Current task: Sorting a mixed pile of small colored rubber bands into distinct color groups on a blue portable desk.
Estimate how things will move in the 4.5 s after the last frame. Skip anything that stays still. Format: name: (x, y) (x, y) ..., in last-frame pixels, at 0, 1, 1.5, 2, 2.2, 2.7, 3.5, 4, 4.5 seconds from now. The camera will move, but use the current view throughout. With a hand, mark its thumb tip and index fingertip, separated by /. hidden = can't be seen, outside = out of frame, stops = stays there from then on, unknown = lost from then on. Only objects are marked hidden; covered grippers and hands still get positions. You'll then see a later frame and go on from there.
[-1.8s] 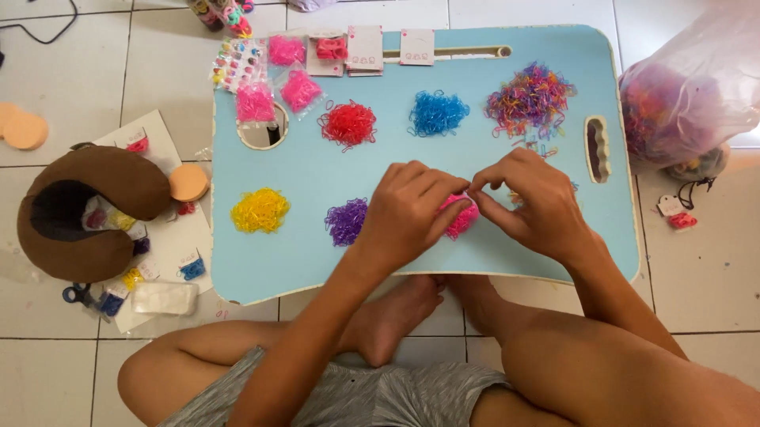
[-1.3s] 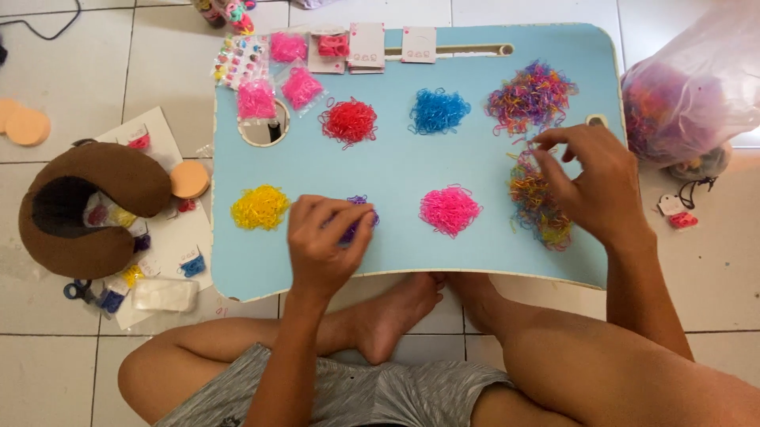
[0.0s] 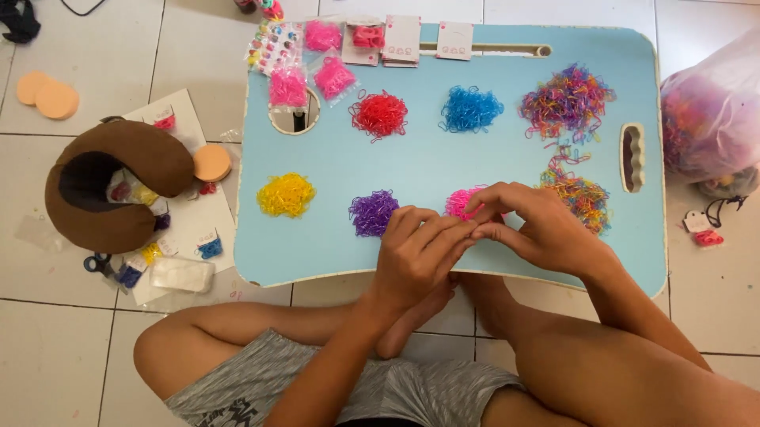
small yellow rubber band: (474, 229) (282, 182) hidden hidden hidden hidden hidden hidden hidden
left hand: (473, 234)/(477, 222) (279, 186)/(278, 181) (340, 203)/(334, 190) (443, 208)/(445, 190) (411, 216)/(411, 203) (467, 231)/(459, 228) (418, 192)/(415, 199) (359, 118)/(363, 117) (372, 263)/(376, 252)
right hand: (479, 230)/(467, 209) (559, 154)/(561, 141) (529, 152)/(527, 153) (507, 179)/(499, 176) (509, 176)/(502, 172) (508, 181)/(507, 176) (506, 193)/(511, 185) (508, 197)/(513, 190) (512, 199)/(511, 185)

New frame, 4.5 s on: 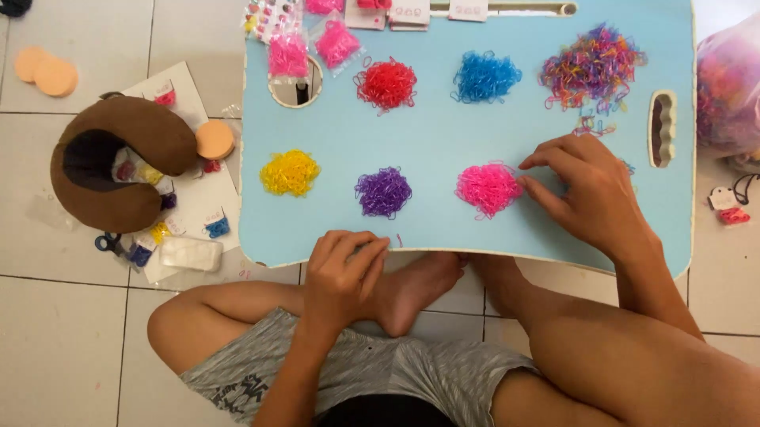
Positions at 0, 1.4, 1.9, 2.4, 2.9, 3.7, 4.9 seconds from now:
small red rubber band: (399, 241) (382, 106) (380, 110) (380, 112) hidden hidden hidden
left hand: (380, 251)/(384, 240) (383, 107)/(369, 108) (376, 107)/(367, 107) (372, 114)/(369, 109) (411, 160)/(420, 143) (418, 114)/(409, 80) (417, 86)/(417, 64)
right hand: (530, 183)/(530, 168) (527, 201)/(527, 186) (527, 201)/(525, 187) (527, 202)/(524, 189) (528, 203)/(525, 187) (535, 202)/(534, 187) (595, 232)/(591, 209)

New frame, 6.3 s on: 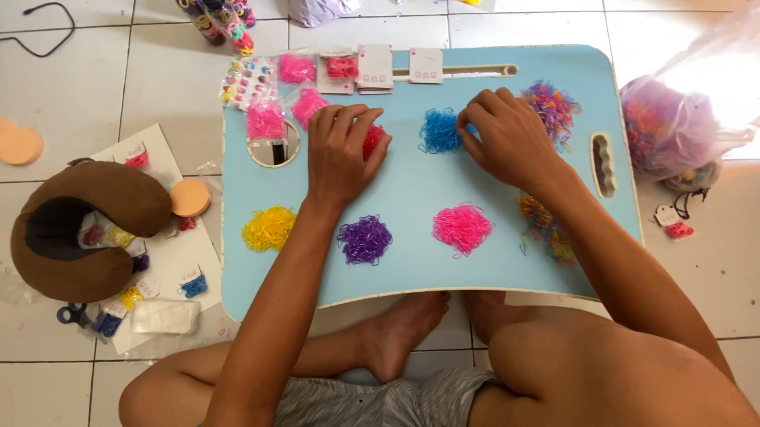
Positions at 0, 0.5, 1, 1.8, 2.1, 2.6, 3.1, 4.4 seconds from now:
right hand: (461, 129)/(466, 125) (438, 248)/(429, 209) (457, 213)/(450, 195) (557, 145)/(564, 142) (562, 143)/(566, 144) (564, 135)/(565, 136) (561, 140)/(566, 138) (502, 174)/(501, 164)

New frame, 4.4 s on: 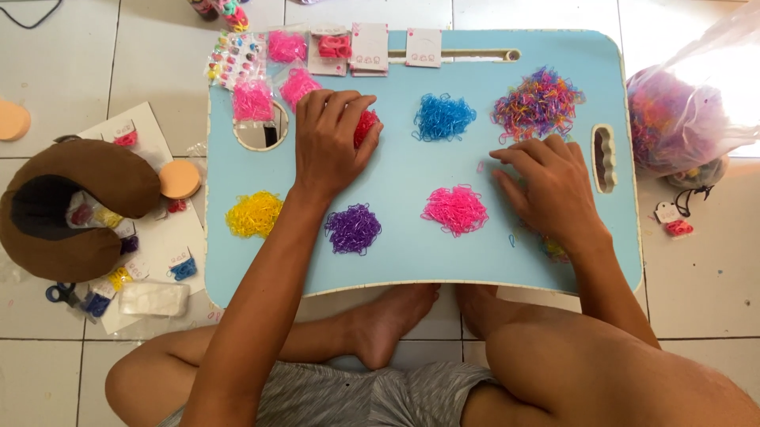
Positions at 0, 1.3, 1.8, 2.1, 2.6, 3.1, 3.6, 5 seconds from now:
left hand: (379, 119)/(372, 100) (375, 121)/(369, 98) (377, 120)/(372, 94) (377, 120)/(372, 100) (377, 121)/(372, 101) (380, 119)/(376, 96) (388, 161)/(376, 128) (341, 224)/(341, 219)
right hand: (496, 168)/(495, 158) (505, 167)/(506, 146) (544, 155)/(545, 149) (548, 146)/(547, 148) (554, 141)/(551, 143) (550, 143)/(549, 147) (552, 145)/(550, 145) (558, 153)/(556, 147)

